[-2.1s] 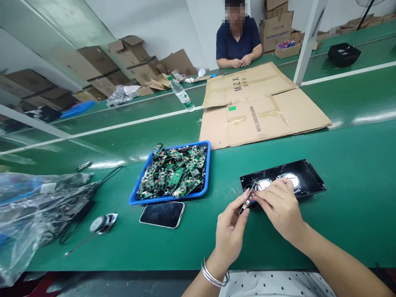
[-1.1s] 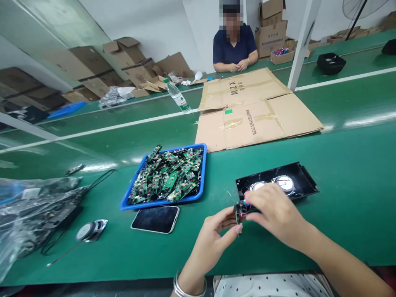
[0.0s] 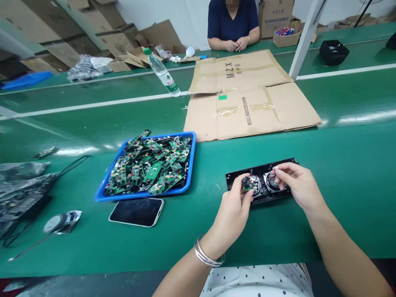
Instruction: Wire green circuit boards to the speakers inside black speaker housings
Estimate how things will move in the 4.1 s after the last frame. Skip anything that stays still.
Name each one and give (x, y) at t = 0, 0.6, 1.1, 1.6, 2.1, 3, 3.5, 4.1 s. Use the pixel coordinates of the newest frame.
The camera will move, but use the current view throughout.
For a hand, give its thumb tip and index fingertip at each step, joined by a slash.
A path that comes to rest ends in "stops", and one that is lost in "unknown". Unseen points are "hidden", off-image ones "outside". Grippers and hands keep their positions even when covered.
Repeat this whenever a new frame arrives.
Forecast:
left hand: (252, 191)/(252, 177) (253, 189)/(254, 175) (253, 190)/(261, 178) (255, 191)/(259, 181) (255, 195)/(258, 184) (254, 192)/(256, 180) (252, 191)/(256, 178) (252, 190)/(263, 183)
right hand: (274, 170)/(273, 171) (260, 188)/(260, 192) (260, 187)/(257, 185) (268, 185)/(266, 172) (276, 173)/(273, 174) (265, 180)/(262, 182) (260, 186)/(259, 192) (260, 185)/(256, 183)

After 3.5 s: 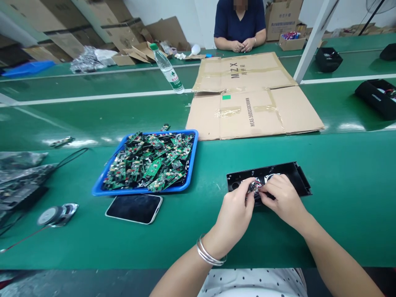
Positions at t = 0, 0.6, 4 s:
left hand: (253, 193)/(258, 180) (254, 192)/(265, 186) (196, 143)/(194, 139)
right hand: (262, 188)/(260, 194) (262, 187)/(258, 185) (271, 175)/(273, 166)

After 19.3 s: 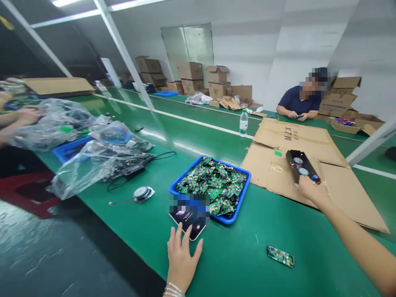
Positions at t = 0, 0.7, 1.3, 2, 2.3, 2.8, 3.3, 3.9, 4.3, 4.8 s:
green circuit board: (280, 257) (276, 267) (248, 249) (265, 246) (267, 248) (263, 243) (264, 255) (267, 251) (277, 260) (301, 281)
black speaker housing: (303, 168) (303, 193) (322, 283) stops
left hand: (197, 240)/(191, 228) (265, 272)/(275, 263) (244, 246)/(241, 243) (260, 249)/(260, 242) (265, 266)/(267, 246) (270, 268)/(262, 246) (274, 256)/(264, 272) (277, 267)/(264, 279) outside/(272, 283) outside/(295, 295)
right hand: (297, 189)/(299, 184) (312, 202)/(313, 205) (282, 280)/(283, 275) (277, 253)/(275, 274) (283, 261)/(282, 280) (276, 273)/(280, 295) (273, 272)/(273, 288) (275, 274)/outside (281, 284)/outside outside/(345, 294)

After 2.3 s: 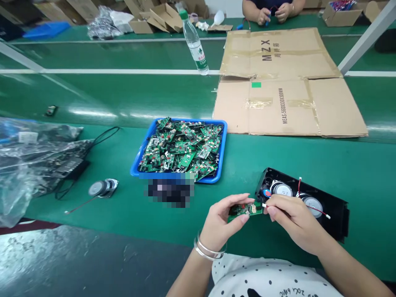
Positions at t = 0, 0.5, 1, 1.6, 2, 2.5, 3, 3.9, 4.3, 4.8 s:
green circuit board: (245, 210) (231, 208) (232, 217) (237, 213) (261, 216) (297, 220) (333, 195) (314, 193) (312, 198) (313, 187)
left hand: (249, 216)/(250, 197) (253, 221)/(243, 200) (256, 208)/(251, 217) (261, 217)/(251, 223) (268, 245)/(259, 225) (292, 255)/(281, 225) (298, 213)/(287, 199) (295, 211)/(290, 201) (291, 211)/(296, 204) (281, 197)/(278, 190)
right hand: (267, 207)/(268, 221) (261, 218)/(267, 232) (259, 216)/(261, 225) (260, 217)/(264, 230) (267, 225)/(265, 234) (328, 217)/(324, 204) (314, 204)/(308, 205) (299, 205)/(296, 210) (296, 206)/(292, 202) (304, 198)/(300, 192)

